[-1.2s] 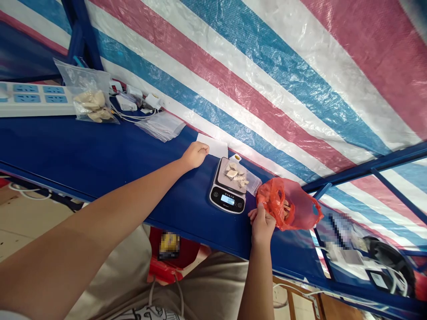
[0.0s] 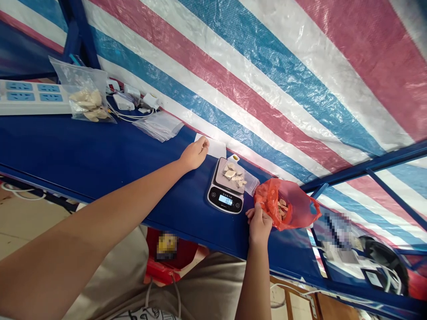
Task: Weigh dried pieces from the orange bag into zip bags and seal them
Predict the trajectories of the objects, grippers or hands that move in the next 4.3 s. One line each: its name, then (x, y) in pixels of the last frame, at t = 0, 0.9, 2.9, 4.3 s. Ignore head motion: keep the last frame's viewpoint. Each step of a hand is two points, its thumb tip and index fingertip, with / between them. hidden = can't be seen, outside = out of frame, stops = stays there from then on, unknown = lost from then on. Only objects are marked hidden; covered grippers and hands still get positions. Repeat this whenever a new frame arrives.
filled clear zip bag: (236, 177) (233, 171) (117, 118) (117, 118)
clear zip bag: hidden hidden (208, 172) (244, 272)
left hand: (206, 148)/(209, 149) (211, 151)/(213, 145) (221, 139)/(225, 145) (281, 277)/(283, 292)
right hand: (257, 201)/(249, 218) (251, 166)/(253, 161) (213, 172)/(220, 186) (265, 267)/(264, 273)

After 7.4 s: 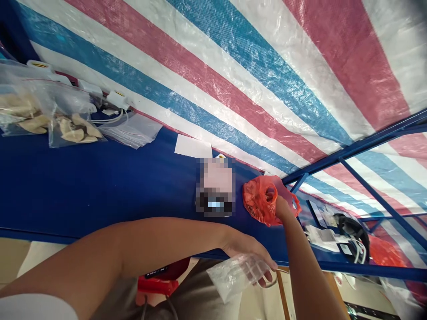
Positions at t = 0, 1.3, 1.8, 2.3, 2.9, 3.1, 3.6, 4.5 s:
small bunch of dried pieces: hidden hidden hidden hidden (291, 262) (281, 254) (278, 257) hidden
left hand: (279, 275)/(273, 275) (279, 275)/(272, 272) (281, 276)/(273, 274) (274, 282)/(275, 265) (261, 295)/(274, 275) (264, 294)/(274, 276) (264, 287)/(271, 273) (268, 271)/(273, 268)

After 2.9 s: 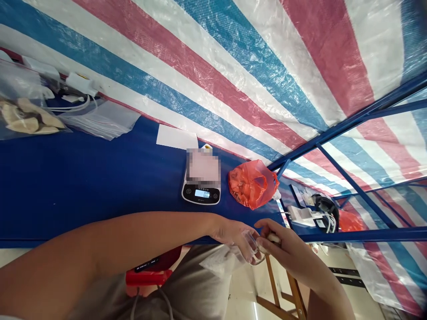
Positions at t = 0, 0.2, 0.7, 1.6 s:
small bunch of dried pieces: (272, 238) (263, 233) (261, 236) hidden
left hand: (246, 270)/(259, 252) (249, 268)/(259, 253) (249, 263)/(256, 250) (252, 248)/(257, 246)
right hand: (256, 238)/(250, 233) (255, 230)/(253, 233) (251, 230)/(248, 225) (250, 248)/(242, 228)

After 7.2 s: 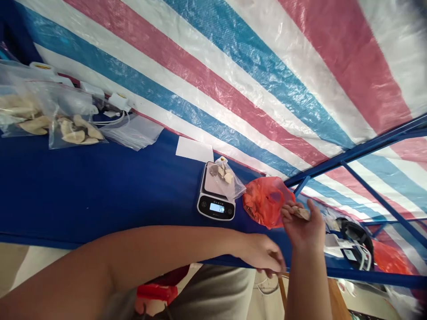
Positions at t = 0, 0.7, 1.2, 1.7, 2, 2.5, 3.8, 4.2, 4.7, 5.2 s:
clear zip bag: (225, 178) (225, 178) (225, 178) (225, 178) (225, 178) (225, 178) (223, 178) (230, 176) (220, 184) (184, 160)
handful of dried pieces: (298, 212) (318, 211) (304, 201) (306, 197) (308, 199) (312, 199) (247, 203) (255, 193) (241, 240) (201, 199)
left hand: (284, 276)/(286, 274) (198, 154)/(200, 153) (196, 150)/(195, 149) (195, 149)/(196, 149) (196, 150)/(196, 150) (196, 150)/(196, 150) (212, 164)/(210, 164) (220, 153)/(225, 182) (225, 174)/(226, 171) (199, 152)/(195, 144)
right hand: (306, 202)/(303, 209) (315, 202)/(319, 195) (306, 195)/(299, 185) (313, 189)/(313, 193) (317, 192)/(310, 188) (327, 196)/(312, 193) (242, 194)/(239, 187) (252, 176)/(251, 166) (240, 224)/(246, 211) (199, 188)/(193, 179)

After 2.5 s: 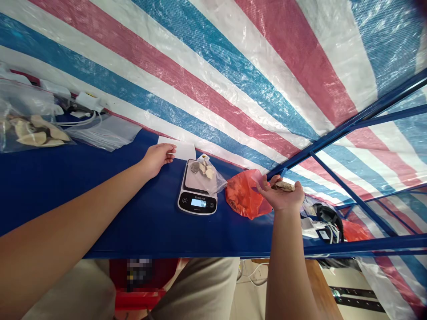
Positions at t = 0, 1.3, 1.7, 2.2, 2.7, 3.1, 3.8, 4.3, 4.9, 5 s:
clear zip bag: (206, 173) (202, 173) (206, 169) (198, 179) (162, 158) (133, 138) (153, 138) (163, 150) stops
handful of dried pieces: (285, 186) (224, 193) (226, 181) (215, 225) (178, 193) (157, 183) (187, 165) (184, 158) (167, 157) (167, 156)
single pale dried slice: hidden hidden hidden hidden hidden (141, 164) (130, 159) (123, 156) stops
left hand: (175, 148)/(175, 148) (191, 160)/(190, 161) (194, 147)/(202, 175) (200, 167)/(202, 165) (173, 147)/(170, 140) (137, 119)/(134, 115) (152, 126)/(156, 121) (164, 143)/(167, 139) (165, 141)/(171, 140) (167, 141)/(172, 141)
right hand: (297, 182)/(284, 180) (219, 186)/(217, 179) (221, 165)/(221, 157) (213, 210)/(220, 199) (174, 182)/(170, 173) (150, 171)/(152, 165) (198, 151)/(181, 159) (183, 153)/(191, 153) (172, 158)/(178, 155) (174, 158)/(181, 155)

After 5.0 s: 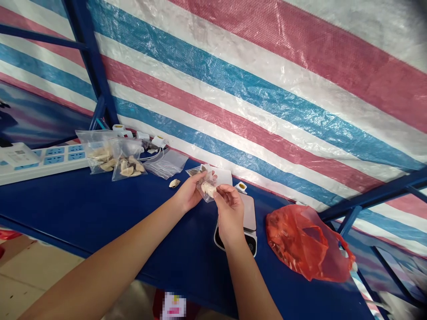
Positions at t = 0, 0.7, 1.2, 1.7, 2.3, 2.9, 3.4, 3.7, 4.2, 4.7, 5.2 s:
clear zip bag: (203, 180) (205, 178) (221, 185) (223, 185) (244, 198) (246, 213) stops
left hand: (208, 172)/(213, 172) (216, 177)/(216, 175) (213, 179)/(213, 173) (216, 185)/(209, 184) (220, 189)/(219, 181) (217, 188)/(217, 186) (216, 186)/(211, 190) (217, 189)/(203, 193) (198, 177)/(194, 174) (195, 190)/(194, 188) (224, 194)/(218, 197)
right hand: (215, 192)/(220, 188) (205, 197)/(204, 193) (240, 187)/(237, 186) (244, 187)/(242, 187) (269, 194)/(269, 195) (285, 229)/(282, 227) (282, 247)/(286, 273) unknown

